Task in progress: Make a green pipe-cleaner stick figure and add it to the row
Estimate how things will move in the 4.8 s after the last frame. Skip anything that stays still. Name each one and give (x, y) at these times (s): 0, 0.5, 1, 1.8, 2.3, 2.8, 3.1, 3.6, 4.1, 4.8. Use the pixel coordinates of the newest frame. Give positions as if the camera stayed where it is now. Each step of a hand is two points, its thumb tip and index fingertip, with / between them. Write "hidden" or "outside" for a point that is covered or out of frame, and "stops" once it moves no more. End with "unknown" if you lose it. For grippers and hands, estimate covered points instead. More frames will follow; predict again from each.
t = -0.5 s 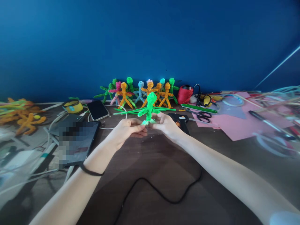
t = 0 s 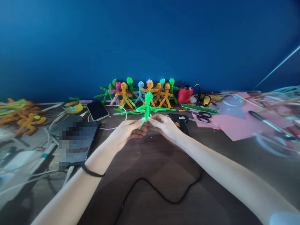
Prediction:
green pipe-cleaner stick figure: (147, 111) (147, 113) (147, 112) (151, 113) stops
left hand: (144, 121)/(146, 125) (143, 124)/(147, 122) (143, 125)/(145, 123) (147, 126)/(150, 121) (147, 126)/(146, 121) (148, 126)/(147, 120) (151, 127)/(148, 121) (149, 127)/(149, 123) stops

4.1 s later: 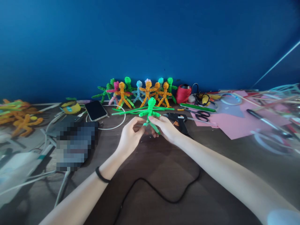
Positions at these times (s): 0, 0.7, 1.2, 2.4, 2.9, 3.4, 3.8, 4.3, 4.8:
green pipe-cleaner stick figure: (150, 114) (149, 113) (148, 114) (146, 117) (147, 117) (143, 115) stops
left hand: (146, 126)/(146, 124) (146, 125)/(143, 121) (147, 123)/(144, 123) (146, 125)/(142, 126) (147, 126)/(143, 126) (143, 123)/(140, 123) (146, 124)/(144, 123) (147, 125)/(145, 123) (146, 124)/(143, 124)
right hand: (148, 117)/(149, 123) (146, 122)/(149, 122) (144, 124)/(148, 123) (148, 129)/(148, 127) (148, 129)/(148, 127) (148, 127)/(148, 123) stops

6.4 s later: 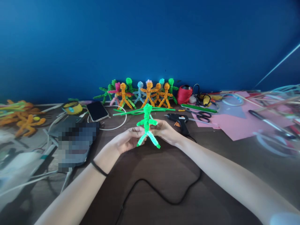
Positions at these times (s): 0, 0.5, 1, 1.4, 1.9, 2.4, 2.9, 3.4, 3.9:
green pipe-cleaner stick figure: (147, 125) (146, 119) (151, 124) (153, 131) (154, 135) (155, 135) (154, 128) (149, 121) (149, 121)
left hand: (146, 134)/(145, 132) (147, 126)/(144, 127) (148, 129)/(146, 127) (147, 128)/(147, 126) (147, 131)/(149, 130) (146, 132)/(148, 131) (143, 131)/(145, 134) (146, 129)/(146, 132) (145, 124)/(148, 129)
right hand: (148, 136)/(149, 131) (150, 126)/(147, 123) (147, 130)/(148, 125) (147, 131)/(148, 127) (148, 133)/(149, 133) (147, 133)/(149, 132) (147, 133)/(149, 129) (146, 129)/(148, 126) (147, 127)/(149, 125)

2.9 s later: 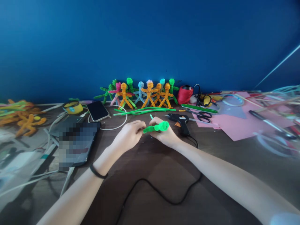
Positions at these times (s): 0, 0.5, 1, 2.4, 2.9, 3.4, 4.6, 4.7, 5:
green pipe-cleaner stick figure: (155, 128) (150, 121) (150, 121) (150, 121) (150, 121) (150, 121) (147, 121) (147, 121) (144, 123)
left hand: (144, 130)/(146, 134) (147, 129)/(147, 132) (146, 124)/(149, 129) (145, 131)/(144, 135) (143, 123)/(149, 132) (148, 127)/(147, 131) (148, 129)/(149, 133) (148, 129)/(149, 133) (145, 124)/(142, 123)
right hand: (148, 132)/(150, 129) (147, 129)/(149, 126) (149, 126)/(150, 124) (148, 126)/(151, 125) (150, 126)/(151, 124) (150, 126)/(151, 125) (149, 125)/(148, 125) (149, 126)/(147, 124) (147, 130)/(147, 125)

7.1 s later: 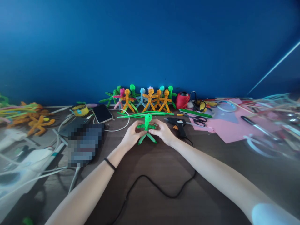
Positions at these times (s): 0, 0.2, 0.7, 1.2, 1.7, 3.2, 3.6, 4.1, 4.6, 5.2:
green pipe-cleaner stick figure: (147, 128) (147, 128) (146, 126) (150, 119) (168, 93) (160, 96) (137, 96) (137, 100) stops
left hand: (148, 131)/(145, 125) (148, 131)/(145, 125) (148, 130)/(145, 124) (144, 126)/(142, 121) stops
right hand: (148, 131)/(148, 125) (148, 131)/(148, 125) (146, 134)/(145, 122) (148, 126)/(150, 117) (166, 97)/(169, 92) (160, 100)/(162, 94) (140, 101)/(140, 94) (140, 104)/(140, 98) (141, 103)/(142, 99) (156, 113)/(155, 113)

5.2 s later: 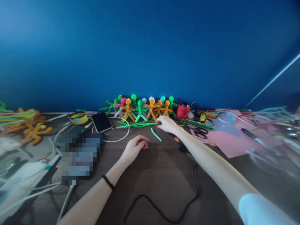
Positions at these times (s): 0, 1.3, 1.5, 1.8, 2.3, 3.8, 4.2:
pair of long green pipe cleaners: (142, 125) (145, 118) (146, 113) (150, 105) (139, 129) (148, 137) (148, 138)
left hand: (146, 141)/(148, 142) (143, 139)/(145, 139) (142, 138)/(144, 137) (142, 137)/(144, 137) (139, 128)/(144, 125) (145, 131)/(146, 135) (145, 131)/(146, 134)
right hand: (158, 125)/(157, 125) (157, 115)/(156, 118) (158, 111)/(157, 114) (165, 105)/(164, 111) (155, 133)/(156, 139) (154, 143)/(156, 147) (154, 142)/(157, 147)

